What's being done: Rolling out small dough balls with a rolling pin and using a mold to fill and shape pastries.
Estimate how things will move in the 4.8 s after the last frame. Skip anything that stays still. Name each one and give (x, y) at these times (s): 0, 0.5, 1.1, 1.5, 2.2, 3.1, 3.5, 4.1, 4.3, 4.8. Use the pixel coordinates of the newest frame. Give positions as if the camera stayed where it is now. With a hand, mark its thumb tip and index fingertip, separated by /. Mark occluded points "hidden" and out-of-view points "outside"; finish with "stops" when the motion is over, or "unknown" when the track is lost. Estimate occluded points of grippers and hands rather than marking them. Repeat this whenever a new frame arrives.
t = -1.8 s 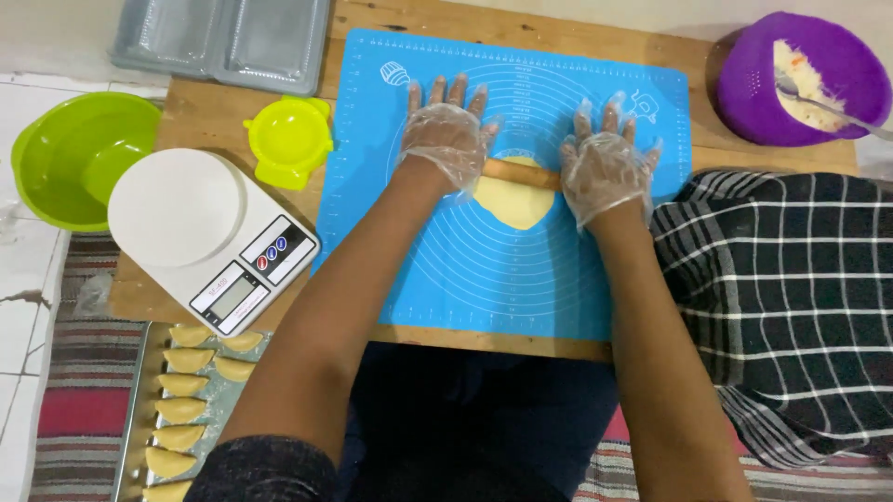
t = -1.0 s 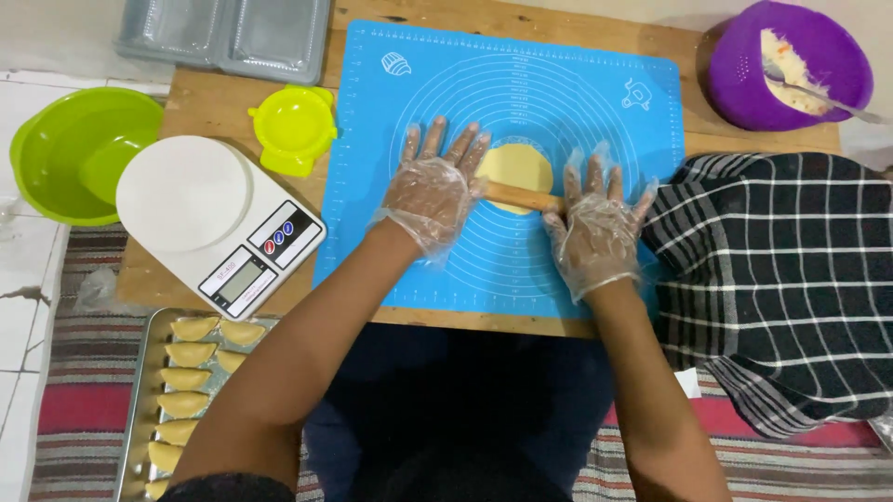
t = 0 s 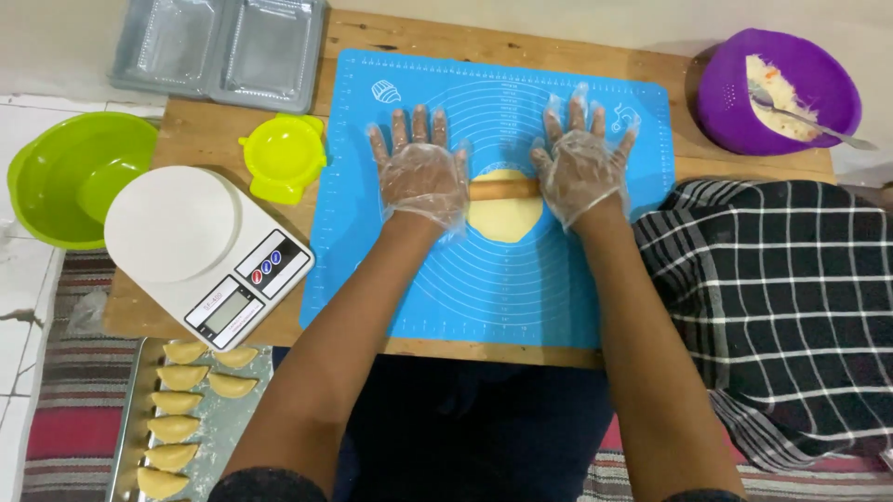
wooden rolling pin: (502, 190) (495, 170) (509, 201) (517, 221) (516, 198) (506, 229) (504, 243) (504, 199) (500, 182) (498, 169)
left hand: (464, 151)/(438, 116) (453, 114)/(425, 83) (488, 196)/(469, 153) (489, 248)/(487, 197) (489, 166)/(473, 127) (467, 231)/(479, 186) (454, 262)/(469, 216) (473, 178)/(457, 137) (468, 142)/(449, 106) (469, 120)/(448, 80)
right hand: (535, 151)/(550, 111) (517, 117)/(525, 75) (542, 178)/(547, 146) (554, 219)/(564, 178) (550, 168)/(565, 134) (532, 250)/(561, 203) (527, 281)/(556, 231) (533, 179)/(552, 139) (522, 138)/(541, 100) (522, 118)/(528, 78)

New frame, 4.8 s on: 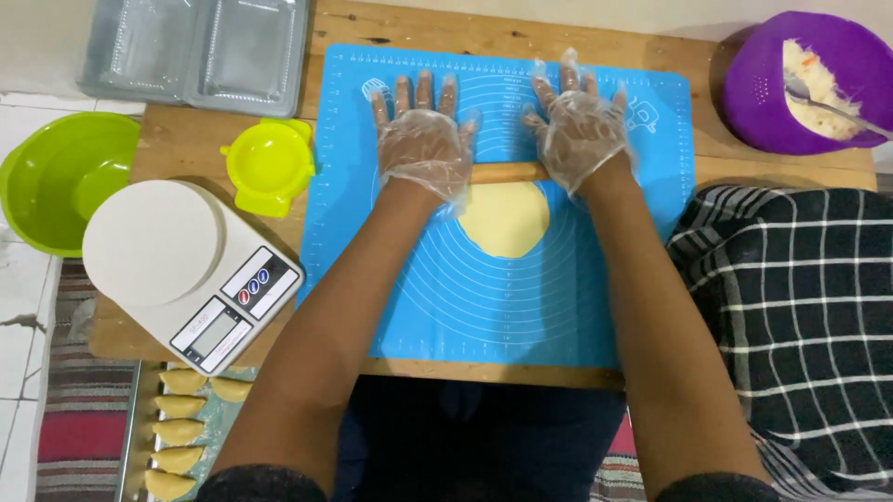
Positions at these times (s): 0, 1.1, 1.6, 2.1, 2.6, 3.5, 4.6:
wooden rolling pin: (504, 173) (530, 246) (524, 215) (516, 213) (499, 251) (509, 209) (518, 194)
left hand: (471, 121)/(448, 76) (493, 292)/(499, 237) (497, 176)/(486, 134) (489, 172)/(496, 126) (451, 245)/(471, 195) (480, 166)/(456, 121) (499, 170)/(483, 118)
right hand: (529, 117)/(537, 72) (558, 265)/(578, 214) (564, 202)/(581, 163) (562, 203)/(585, 161) (517, 290)/(554, 241) (537, 179)/(549, 135) (544, 151)/(552, 105)

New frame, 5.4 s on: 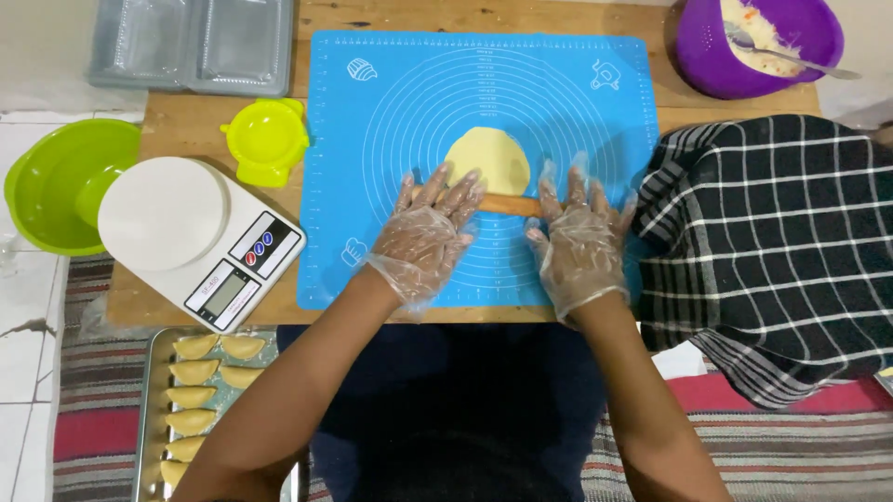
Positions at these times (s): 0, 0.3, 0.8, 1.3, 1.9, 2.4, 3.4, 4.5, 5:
wooden rolling pin: (509, 205) (505, 213) (508, 162) (488, 181) (474, 198) (484, 160) (472, 149) (519, 150) (516, 147)
left hand: (472, 236)/(485, 188) (465, 252)/(477, 204) (493, 119)/(486, 82) (462, 150)/(469, 110) (436, 192)/(436, 146) (441, 133)/(418, 105) (435, 122)/(424, 79) (512, 74)/(502, 33) (508, 81)/(495, 39)
right hand: (528, 233)/(544, 182) (527, 251)/(542, 206) (541, 140)/(561, 100) (512, 198)/(544, 160) (497, 241)/(511, 202) (509, 129)/(516, 87) (497, 94)/(524, 60) (551, 125)/(580, 90) (546, 125)/(573, 86)

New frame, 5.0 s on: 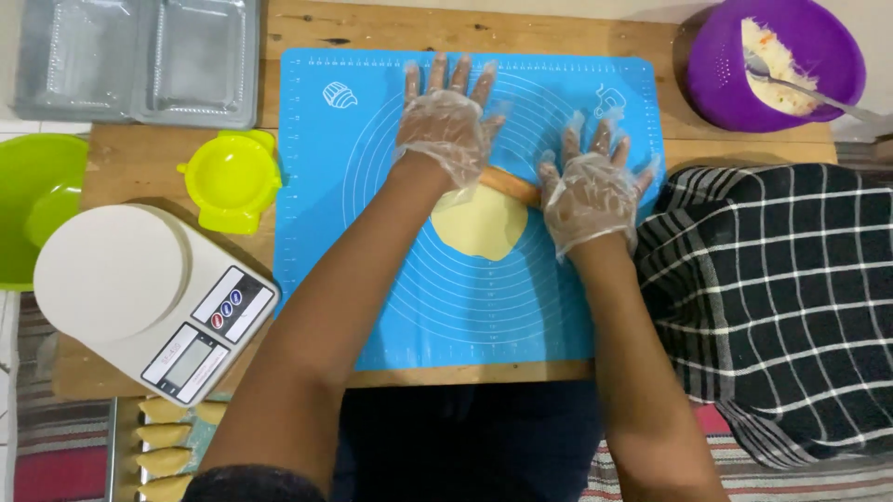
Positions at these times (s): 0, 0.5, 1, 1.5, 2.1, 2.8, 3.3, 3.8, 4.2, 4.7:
wooden rolling pin: (511, 185) (489, 207) (491, 177) (499, 213) (510, 229) (495, 238) (491, 260) (503, 198) (478, 209) (464, 247)
left hand: (503, 116)/(488, 66) (460, 186)/(454, 136) (468, 135)/(456, 89) (479, 244)/(473, 182) (483, 254)/(476, 204) (454, 232)/(469, 183) (445, 275)/(460, 224) (487, 131)/(480, 80) (455, 158)/(462, 112) (416, 229)/(423, 179)
right hand: (544, 163)/(573, 119) (517, 198)/(550, 158) (515, 147)/(524, 105) (531, 196)/(536, 152) (545, 219)/(556, 172) (529, 251)/(566, 209) (519, 301)/(557, 253) (550, 179)/(573, 142) (518, 221)/(556, 174) (493, 309)/(516, 257)

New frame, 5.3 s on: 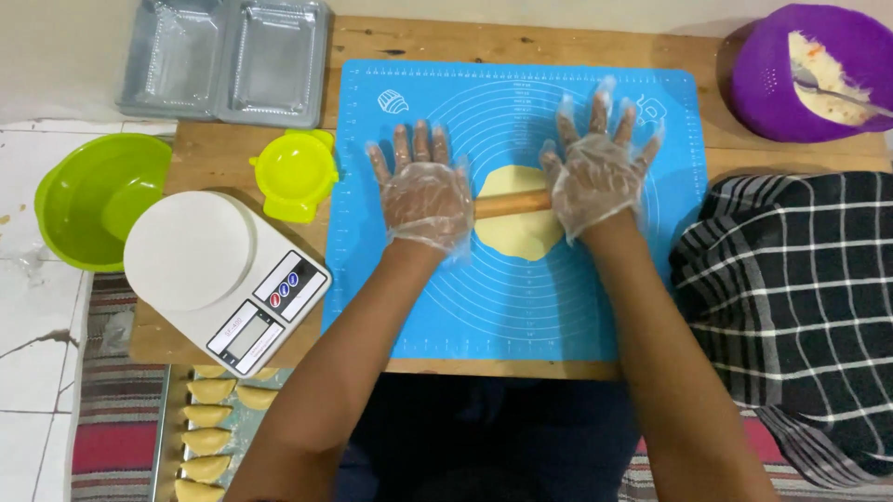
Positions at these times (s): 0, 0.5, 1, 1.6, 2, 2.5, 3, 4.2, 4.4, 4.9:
wooden rolling pin: (512, 204) (497, 166) (503, 191) (511, 255) (518, 262) (561, 215) (621, 177) (597, 213) stops
lime green pastry mold: (296, 173) (296, 173) (296, 173) (296, 173) (296, 173) (296, 173) (319, 158) (409, 247) (415, 252) (431, 266)
left hand: (462, 169)/(437, 130) (435, 107)/(409, 77) (473, 157)/(460, 108) (472, 271)/(477, 214) (470, 283)/(477, 231) (369, 190)/(323, 145) (351, 175)/(285, 124) (405, 242)/(370, 192) (401, 240)/(372, 196) (412, 249)/(398, 201)
right hand: (579, 145)/(580, 110) (529, 82)/(545, 44) (636, 137)/(637, 110) (537, 271)/(561, 220) (555, 278)/(567, 240) (593, 255)/(602, 234) (638, 211)/(645, 209) (561, 205)/(574, 192) (551, 201)/(574, 193) (556, 187)/(553, 180)

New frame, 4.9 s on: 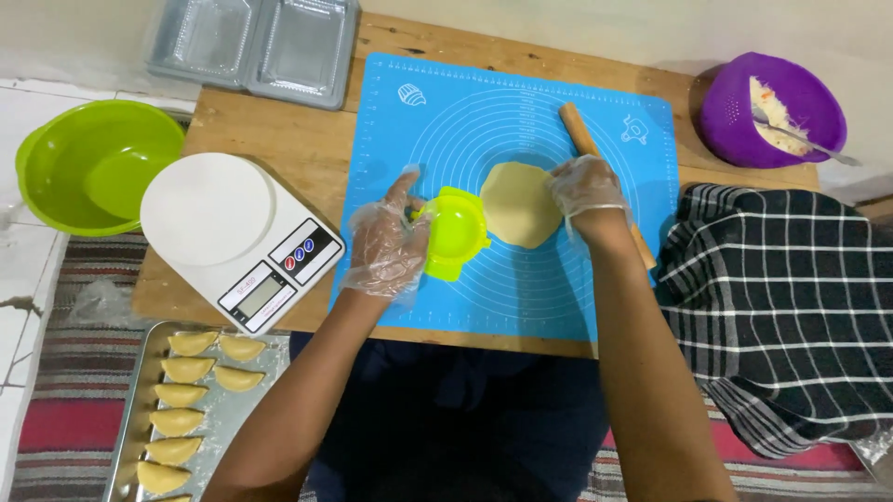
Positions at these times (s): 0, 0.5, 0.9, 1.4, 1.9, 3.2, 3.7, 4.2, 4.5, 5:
flat round of dough: (522, 205) (519, 204) (552, 175) (494, 220) (466, 271) (456, 224) stops
lime green pastry mold: (452, 230) (441, 270) stops
left hand: (427, 221)/(417, 176) (516, 177)/(515, 131) (551, 165)/(553, 157) (489, 207)/(492, 201) (469, 242)/(478, 232) (447, 190)/(452, 197) (441, 190)/(445, 191) (424, 217)/(423, 193) (430, 280)/(436, 249) (451, 260)/(445, 252)
right hand: (555, 181)/(552, 176) (542, 167)/(542, 172) (564, 161)/(578, 148) (519, 255)/(510, 182) (479, 246)/(491, 227) (473, 188)/(473, 185) (472, 188)/(475, 188) (502, 225)/(510, 205) (476, 264)/(488, 234) (479, 244)/(486, 220)

